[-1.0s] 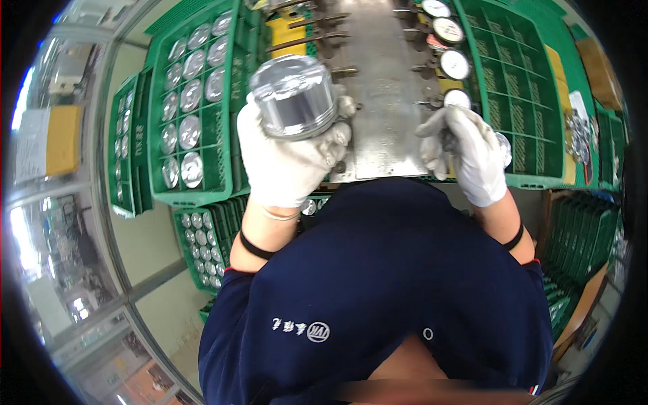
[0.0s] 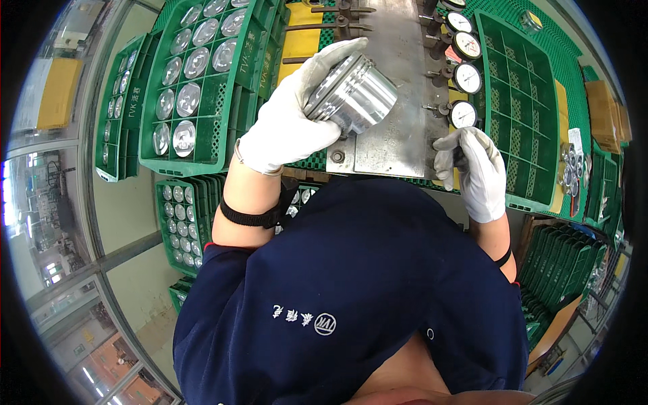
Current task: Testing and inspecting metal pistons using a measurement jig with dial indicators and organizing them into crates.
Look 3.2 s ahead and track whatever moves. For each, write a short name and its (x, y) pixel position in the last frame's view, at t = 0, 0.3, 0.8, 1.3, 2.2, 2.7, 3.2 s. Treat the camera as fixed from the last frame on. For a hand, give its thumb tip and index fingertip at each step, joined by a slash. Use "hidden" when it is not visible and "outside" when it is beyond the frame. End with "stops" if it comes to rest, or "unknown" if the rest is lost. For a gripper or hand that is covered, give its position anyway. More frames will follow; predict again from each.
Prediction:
shiny metal piston: (353, 95) (379, 107) (401, 113) (403, 102) (454, 163) (527, 181) (430, 159)
left hand: (345, 124)/(351, 47) (364, 134)/(374, 66) (400, 127)/(409, 79) (395, 118)/(409, 71) (422, 177)/(449, 115) (212, 119)/(201, 87) (409, 183)/(434, 121)
right hand: (463, 131)/(438, 144) (463, 130)/(444, 131) (411, 164)/(417, 132) (408, 155)/(420, 119) (485, 161)/(450, 134) (547, 184)/(541, 163) (429, 183)/(461, 112)

